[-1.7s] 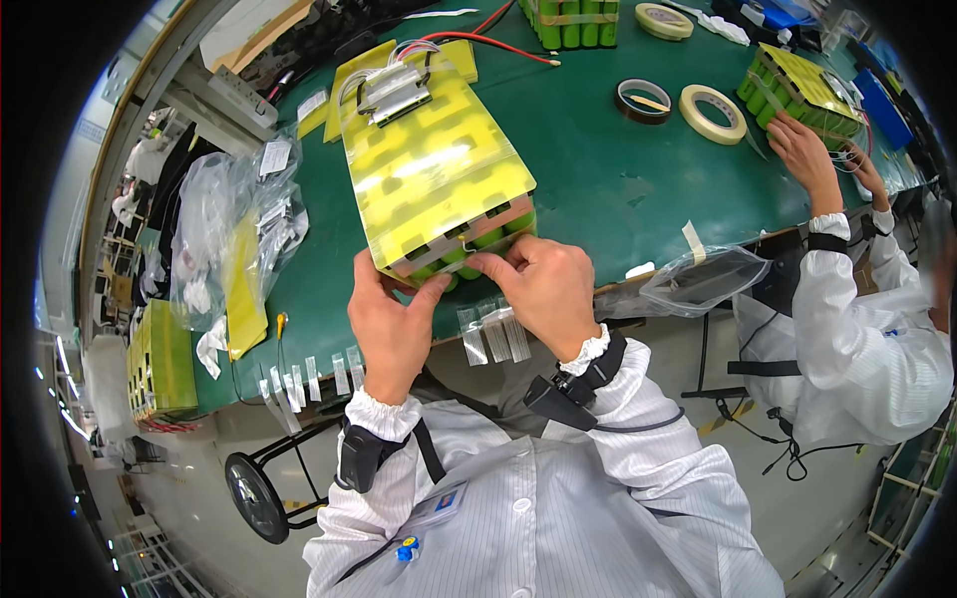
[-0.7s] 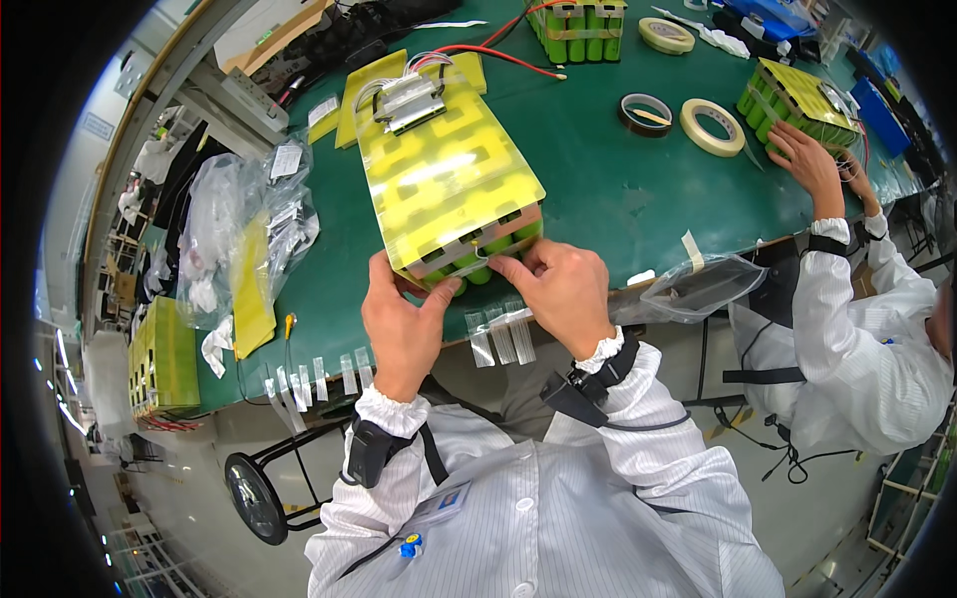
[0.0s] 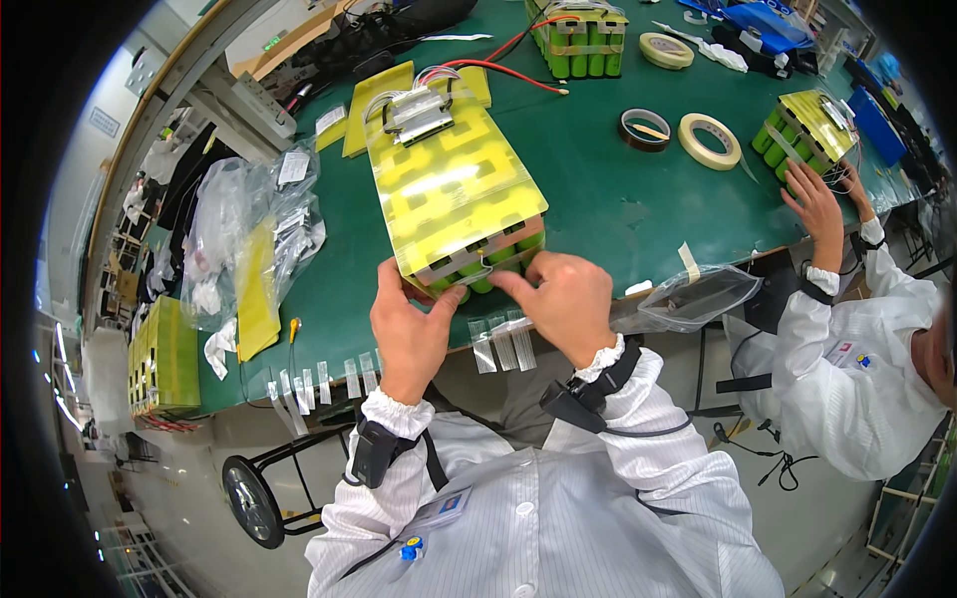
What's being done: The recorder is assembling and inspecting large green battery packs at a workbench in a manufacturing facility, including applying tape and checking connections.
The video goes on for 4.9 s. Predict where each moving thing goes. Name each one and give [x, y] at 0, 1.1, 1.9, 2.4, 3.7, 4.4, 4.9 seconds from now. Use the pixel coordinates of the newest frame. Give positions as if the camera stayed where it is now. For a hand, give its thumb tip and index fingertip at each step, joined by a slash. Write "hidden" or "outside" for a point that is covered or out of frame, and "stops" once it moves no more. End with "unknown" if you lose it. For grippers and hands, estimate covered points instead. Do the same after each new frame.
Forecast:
right hand: [492, 277]/[535, 282] [497, 267]/[546, 271] [479, 280]/[523, 287] [480, 278]/[521, 280] [773, 173]/[781, 141] [769, 173]/[777, 135] [731, 167]/[735, 158]

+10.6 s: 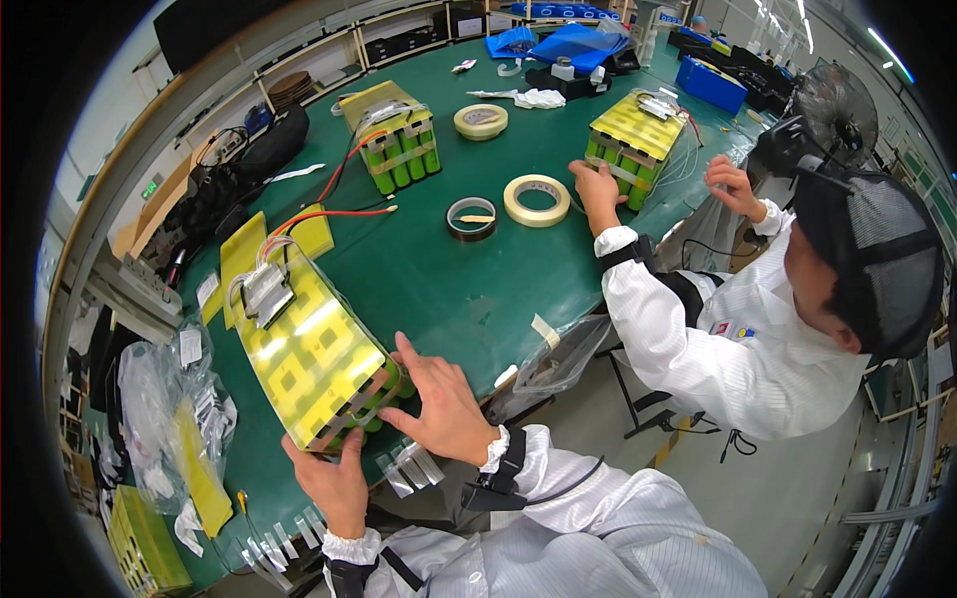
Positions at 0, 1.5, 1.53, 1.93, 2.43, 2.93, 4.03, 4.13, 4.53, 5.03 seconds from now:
large green battery pack with yellow top and red lead: [313, 351] [322, 336] [317, 344] [315, 349] [311, 343] [291, 370] [286, 371] stops
left hand: [354, 431]/[307, 417] [376, 425]/[317, 403] [378, 428]/[318, 407] [380, 417]/[312, 408] [371, 439]/[315, 415] [321, 460]/[291, 442] [326, 456]/[269, 445] [320, 457]/[266, 440] [299, 460]/[266, 436] [282, 457]/[265, 441]
right hand: [389, 415]/[406, 332] [412, 388]/[426, 323] [409, 389]/[421, 325] [392, 404]/[406, 349] [393, 410]/[402, 366] [370, 475]/[365, 412] [364, 313]/[350, 274] [370, 317]/[356, 277] [363, 331]/[360, 283] [382, 350]/[371, 298]

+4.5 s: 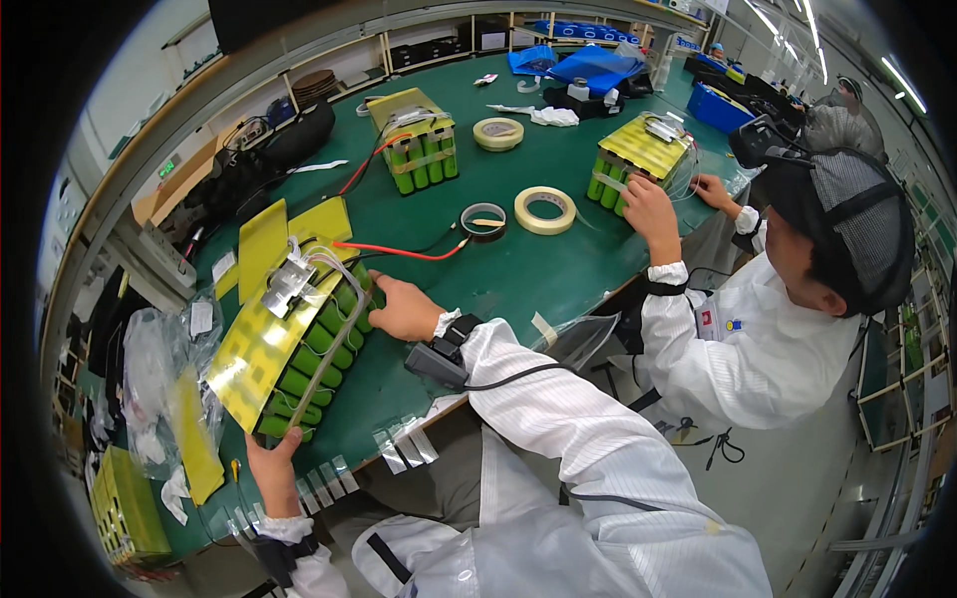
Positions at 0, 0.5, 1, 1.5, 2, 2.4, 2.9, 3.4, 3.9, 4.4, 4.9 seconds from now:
long yellow insulation sheet: [262, 247] [262, 247] [262, 247] [262, 247] [262, 247] [262, 247] [262, 247] [262, 247] [213, 224] [176, 321] [217, 499]
left hand: [298, 431]/[268, 405] [282, 427]/[266, 410] [255, 459]/[252, 454] [267, 470]/[268, 473] [254, 444]/[241, 419] [258, 403]/[247, 388] [251, 435]/[236, 412] [251, 296]/[248, 266] [177, 263]/[182, 244] [115, 435]/[97, 412] [178, 578]/[158, 555]
right hand: [376, 313]/[376, 269] [392, 332]/[386, 284] [458, 386]/[431, 342] [533, 290]/[555, 309] [558, 274]/[553, 275] [476, 330]/[478, 322] [437, 273]/[443, 257] [421, 214]/[427, 207] [475, 223]/[475, 218] [480, 391]/[478, 365] [401, 479]/[383, 432]

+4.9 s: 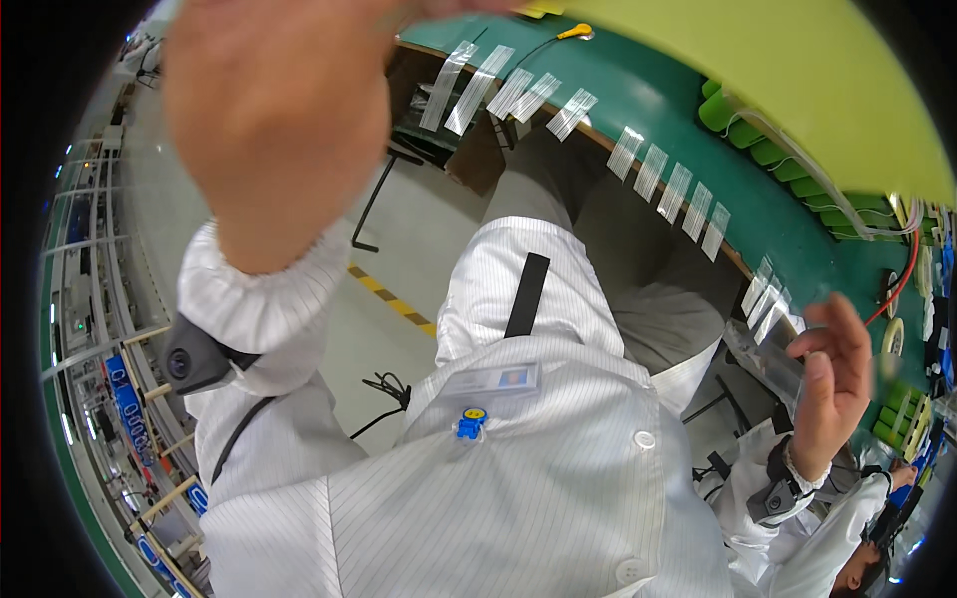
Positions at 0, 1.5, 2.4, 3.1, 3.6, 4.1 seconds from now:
long yellow insulation sheet: [778, 82] [794, 185] [790, 180] hidden hidden hidden
left hand: outside [687, 139]/[674, 114] [459, 236]/[459, 227] [429, 264]/[421, 262] [444, 416]/[434, 405] [547, 529]/[544, 525]
right hand: [795, 361]/[809, 303] [837, 263]/[848, 264] [814, 330]/[818, 325] [791, 345]/[781, 360] [723, 342]/[716, 339] [497, 239]/[500, 236]

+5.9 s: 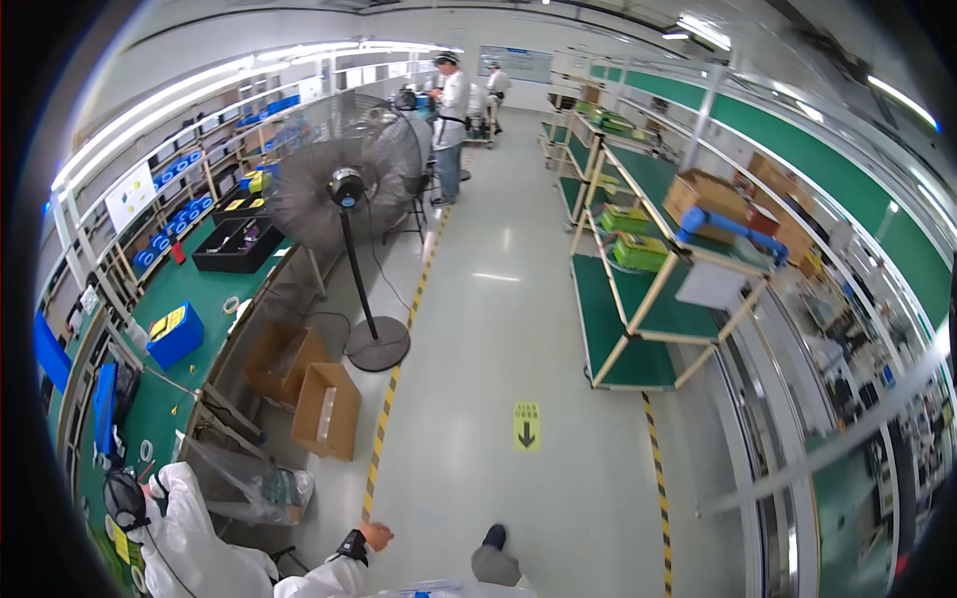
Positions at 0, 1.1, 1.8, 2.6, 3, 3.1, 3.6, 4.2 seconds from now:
left hand: [391, 531]/[388, 529] [459, 291]/[457, 297] [470, 235]/[471, 240] [582, 204]/[582, 205] [634, 219]/[633, 222] [643, 220]/[642, 223] [668, 211]/[673, 213] [653, 211]/[661, 215]
right hand: outside [567, 357]/[569, 364] [572, 299]/[573, 303] [575, 234]/[573, 234] [585, 228]/[582, 230] [592, 225]/[589, 227] [612, 221]/[609, 223] [598, 215]/[594, 218]

